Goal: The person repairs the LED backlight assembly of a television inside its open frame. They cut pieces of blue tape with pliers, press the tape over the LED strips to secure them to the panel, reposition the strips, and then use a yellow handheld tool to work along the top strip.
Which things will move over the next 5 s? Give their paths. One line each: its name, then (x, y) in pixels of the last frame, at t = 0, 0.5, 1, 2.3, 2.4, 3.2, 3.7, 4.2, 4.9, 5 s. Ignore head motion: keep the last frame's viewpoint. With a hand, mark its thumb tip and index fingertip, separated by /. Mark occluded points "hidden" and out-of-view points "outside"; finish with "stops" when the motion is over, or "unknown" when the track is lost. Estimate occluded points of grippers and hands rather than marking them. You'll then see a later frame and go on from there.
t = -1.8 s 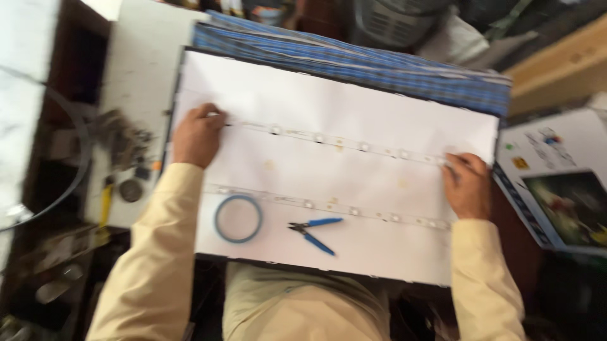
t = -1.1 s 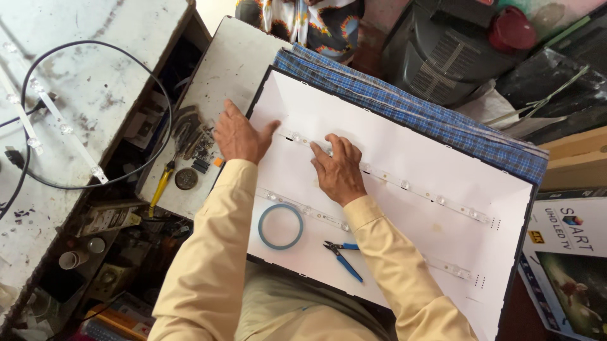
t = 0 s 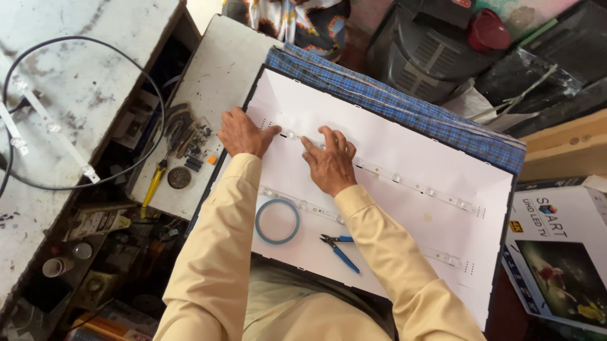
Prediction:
roll of blue tape: (277, 221) (277, 221) (277, 221) (309, 221) (310, 221) (317, 206) (322, 211) (335, 235) (312, 249) (315, 253)
left hand: (280, 128)/(243, 114) (278, 126)/(238, 111) (256, 131)/(238, 113) (312, 236)/(304, 230) (314, 235)/(306, 229) (330, 226)/(315, 218) (331, 233)/(321, 224) (344, 242)/(329, 236) (312, 229)/(311, 217) (316, 231)/(319, 218)
right hand: (304, 154)/(302, 140) (304, 158)/(308, 138) (382, 219)/(385, 212) (323, 220)/(325, 207) (325, 220)/(328, 209) (336, 198)/(339, 191) (343, 205)/(341, 201) (348, 212)/(348, 209) (353, 187)/(393, 172) (388, 184)/(449, 172)

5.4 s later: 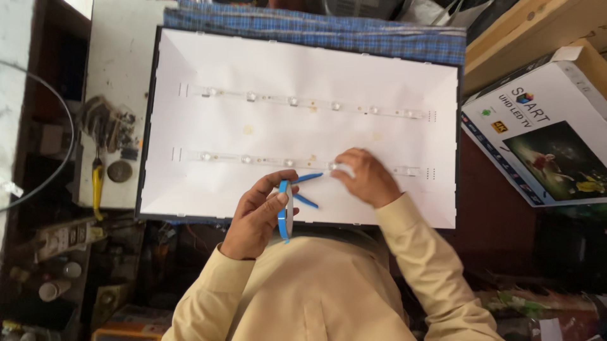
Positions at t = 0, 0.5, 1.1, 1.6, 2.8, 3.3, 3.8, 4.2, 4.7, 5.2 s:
roll of blue tape: (285, 210) (282, 211) (281, 229) (295, 248) (292, 250) (292, 254) (291, 256) (291, 254) (291, 253) (274, 236)
blue-handled cutting pliers: (303, 189) (302, 189) (323, 206) (320, 191) (331, 226) (328, 229) (329, 227) (327, 223) (327, 219) (325, 194)
small piece of blue tape: hidden hidden hidden hidden hidden hidden hidden hidden (311, 207) (294, 200)
left hand: (283, 195)/(292, 174) (297, 207)/(294, 171) (305, 227)/(299, 185) (315, 242)/(308, 199) (317, 256)/(308, 210) (323, 266)/(315, 213) (325, 265)/(318, 213) (325, 264)/(319, 212) (324, 264)/(317, 212) (310, 242)/(294, 183)
right hand: (327, 171)/(333, 156) (309, 199)/(307, 171) (326, 212)/(322, 196) (313, 211)/(317, 198) (329, 225)/(327, 211) (333, 241)/(323, 220) (332, 239)/(327, 222) (330, 234)/(328, 217) (332, 226)/(329, 214) (332, 204)/(326, 180)

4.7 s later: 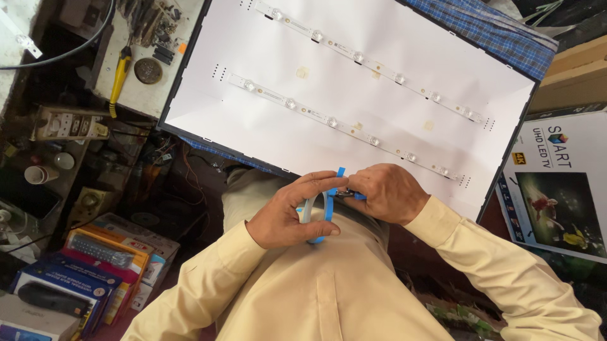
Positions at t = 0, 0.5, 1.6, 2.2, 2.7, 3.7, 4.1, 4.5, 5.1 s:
roll of blue tape: (318, 215) (306, 193) (271, 129) (277, 127) stops
blue-handled cutting pliers: (351, 192) (350, 167) (355, 156) stops
small piece of blue tape: (340, 176) (325, 164) (444, 127) (464, 94) (465, 96) (412, 123) stops
left hand: (334, 235)/(343, 183) (326, 210)/(332, 146) (283, 164)/(313, 110) (371, 101)/(381, 90) (393, 111)/(394, 109) (395, 108)/(401, 99) (393, 109)/(399, 99) (393, 109)/(399, 99) (393, 107)/(409, 101)
right hand: (346, 201)/(347, 188) (347, 179)/(350, 153) (444, 135)/(444, 130) (429, 128)/(459, 97) (429, 129)/(460, 99) (420, 126)/(418, 122) (421, 125)/(419, 125) stops

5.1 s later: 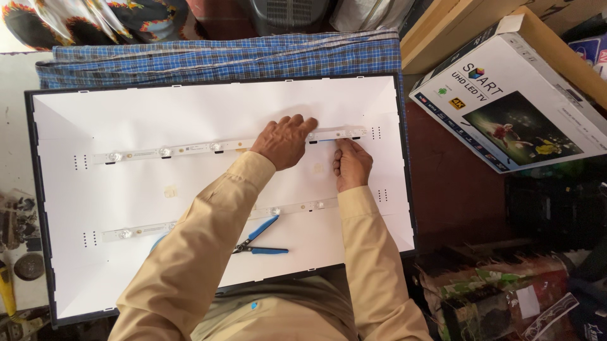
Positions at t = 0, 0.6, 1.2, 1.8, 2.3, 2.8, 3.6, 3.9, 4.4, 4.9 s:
white LED backlight strip: (235, 144) (235, 144) (236, 143) (238, 143) (238, 141) (237, 142) (240, 140) (240, 141) (259, 137) (237, 148)
left hand: (301, 141)/(313, 128) (306, 150)/(323, 137) (304, 150)/(322, 139) (307, 148)/(323, 139) (309, 143)/(327, 139) (300, 139)/(313, 137) (308, 141)/(315, 143) (305, 135)/(319, 132) (326, 128)/(331, 124) (187, 244)/(179, 251)
right hand: (337, 137)/(336, 137) (335, 138)/(333, 138) (343, 145)/(339, 143) (334, 155)/(337, 134) (329, 155)/(334, 135) (329, 143)/(330, 141) (330, 139)/(332, 138) (329, 133)/(335, 136) (344, 135)/(346, 129) (229, 209)/(214, 189)

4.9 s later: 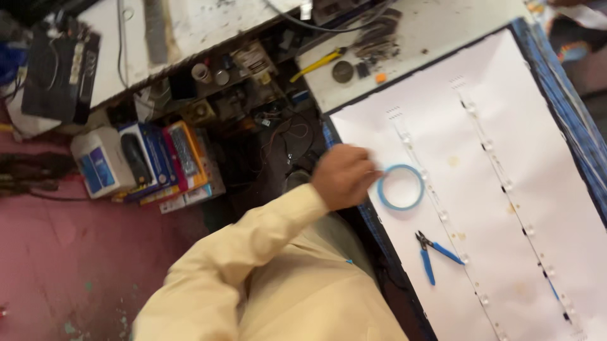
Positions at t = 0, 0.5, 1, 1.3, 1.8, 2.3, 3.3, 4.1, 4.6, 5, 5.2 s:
white LED backlight strip: (513, 201) (513, 201) (513, 201) (513, 201) (513, 201) (513, 201) (513, 201) (513, 201) (513, 201) (502, 196) (505, 197)
wooden tool drawer: hidden hidden (368, 208) (377, 184) (372, 195) (360, 193) hidden hidden hidden hidden hidden
yellow tester screwdriver: hidden hidden hidden hidden (367, 219) (368, 218) hidden (431, 306) (491, 318) (477, 288) (472, 280)
left hand: (381, 179)/(373, 175) (319, 212)/(324, 205) (369, 206)/(375, 189) (370, 198)/(376, 193) (351, 209)/(360, 203) (353, 198)/(362, 196) (367, 214)/(374, 213) (435, 253)/(427, 260) (478, 250)/(495, 250) (481, 244)/(482, 247) (482, 244)/(484, 248)
right hand: (508, 237)/(520, 217) (336, 218)/(344, 210) (392, 183)/(404, 183) (376, 189)/(385, 188) (369, 225)/(371, 225) (391, 200)/(407, 201) (382, 215)/(375, 204) (428, 315)/(447, 297) (509, 318)/(483, 286) (482, 269)/(484, 271) (478, 263)/(478, 270)

